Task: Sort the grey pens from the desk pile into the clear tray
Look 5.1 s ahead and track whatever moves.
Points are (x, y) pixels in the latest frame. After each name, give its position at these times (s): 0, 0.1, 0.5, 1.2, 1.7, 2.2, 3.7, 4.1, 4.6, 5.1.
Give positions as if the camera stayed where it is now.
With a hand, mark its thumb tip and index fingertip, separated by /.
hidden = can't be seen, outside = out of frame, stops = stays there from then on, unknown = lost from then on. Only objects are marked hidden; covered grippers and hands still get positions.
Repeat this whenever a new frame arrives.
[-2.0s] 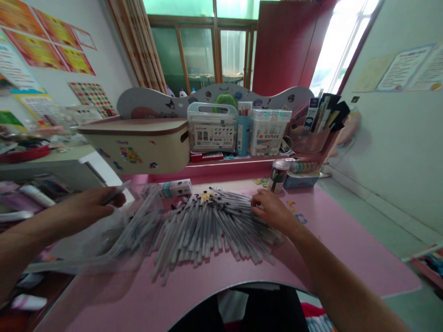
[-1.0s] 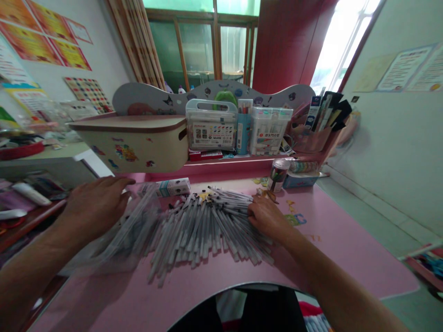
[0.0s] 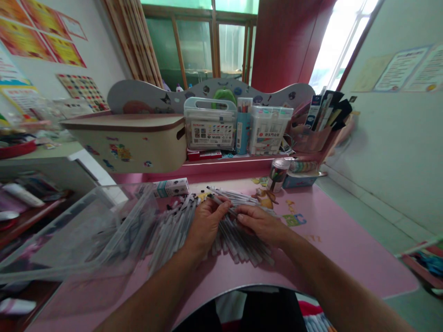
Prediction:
grey pen: (227, 207) (227, 208) (228, 209) (226, 210) (226, 209) (226, 211) (222, 209) (214, 231) (224, 204) (225, 205)
left hand: (229, 201)/(228, 202) (229, 203)/(229, 203) (229, 204)/(230, 207) (227, 203)/(228, 207) (228, 204)/(227, 207) (227, 204)/(225, 207) (218, 197)/(217, 197) (231, 212)/(229, 211) (228, 209)/(229, 202) (223, 202)/(225, 202)
right hand: (235, 217)/(235, 222) (233, 219)/(237, 226) (233, 218)/(236, 226) (231, 217)/(229, 223) (233, 217)/(239, 226) (231, 222)/(237, 230) (230, 220)/(228, 221) (238, 204)/(243, 216) (243, 198)/(248, 211) (243, 202)/(243, 209)

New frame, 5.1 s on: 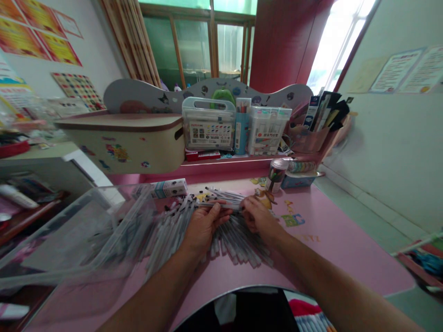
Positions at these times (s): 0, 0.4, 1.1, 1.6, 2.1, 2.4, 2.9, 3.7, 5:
grey pen: (224, 206) (224, 206) (223, 206) (223, 207) (220, 209) (203, 201) (201, 198) (226, 230) hidden
left hand: (222, 203)/(224, 203) (221, 203)/(223, 203) (219, 201)/(221, 203) (218, 201)/(220, 202) (216, 202)/(220, 205) (206, 197)/(211, 200) (212, 196)/(209, 196) (228, 214)/(233, 209) unknown
right hand: (242, 202)/(242, 209) (240, 205)/(242, 210) (237, 210)/(242, 213) (237, 213)/(243, 212) (241, 212)/(239, 214) (239, 216)/(243, 215) (241, 214)/(246, 213) (242, 209)/(237, 200) (251, 205)/(250, 206)

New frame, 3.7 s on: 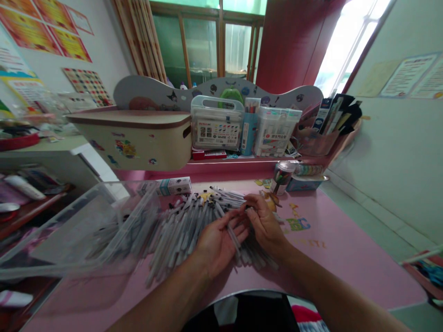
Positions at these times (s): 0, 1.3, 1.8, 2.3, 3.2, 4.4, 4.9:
grey pen: hidden hidden hidden hidden (237, 208) (212, 227) (220, 221)
right hand: (248, 210)/(243, 201) (256, 207)/(254, 208) (256, 209)/(254, 209) (257, 209)/(254, 211) (241, 217)/(241, 225) (244, 206)/(242, 212) (244, 205)/(250, 219)

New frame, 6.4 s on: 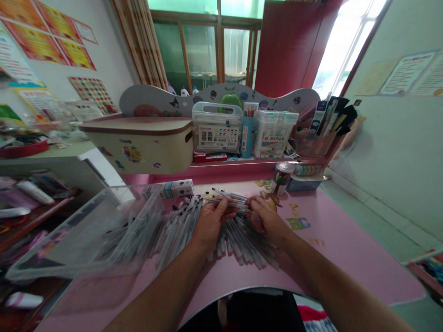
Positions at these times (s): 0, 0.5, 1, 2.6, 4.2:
grey pen: (234, 206) (233, 204) (220, 202) (235, 226) hidden
left hand: (229, 198)/(231, 201) (226, 197)/(228, 200) (222, 195)/(226, 200) (236, 214)/(241, 212) unknown
right hand: (249, 202)/(247, 207) (245, 208)/(249, 207) (244, 211)/(246, 216) (250, 205)/(241, 204) (256, 209)/(253, 208)

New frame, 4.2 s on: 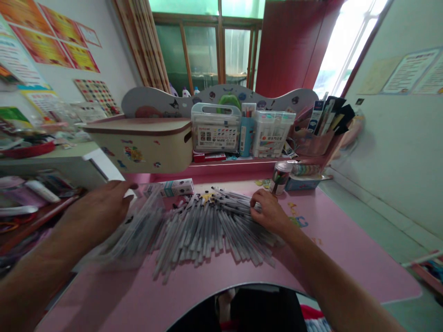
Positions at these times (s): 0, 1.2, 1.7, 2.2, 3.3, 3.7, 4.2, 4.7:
grey pen: (252, 204) (233, 208) (232, 208) (220, 226) (231, 204) (230, 204) (229, 203) (219, 201)
right hand: (254, 208)/(251, 207) (239, 215)/(233, 222) (237, 213)/(228, 212) (245, 200)/(247, 212) (244, 202)/(247, 212) (243, 204)/(246, 212) (242, 204)/(246, 212) (248, 213)/(249, 205)

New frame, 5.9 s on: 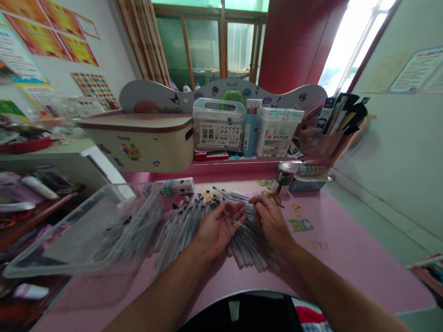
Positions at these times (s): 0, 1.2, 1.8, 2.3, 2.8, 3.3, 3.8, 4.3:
grey pen: (228, 221) (153, 166) hidden hidden hidden hidden hidden hidden
grey pen: hidden hidden hidden hidden (239, 209) (236, 212) (236, 214) (228, 222)
left hand: (226, 202)/(232, 206) (170, 175)/(173, 180) unknown
right hand: (254, 205)/(248, 206) (259, 199)/(255, 196) (254, 208)/(250, 206) (257, 205)/(254, 204) (245, 214)/(234, 214) (240, 220)/(227, 213) (239, 220)/(231, 227) (252, 211)/(247, 210)

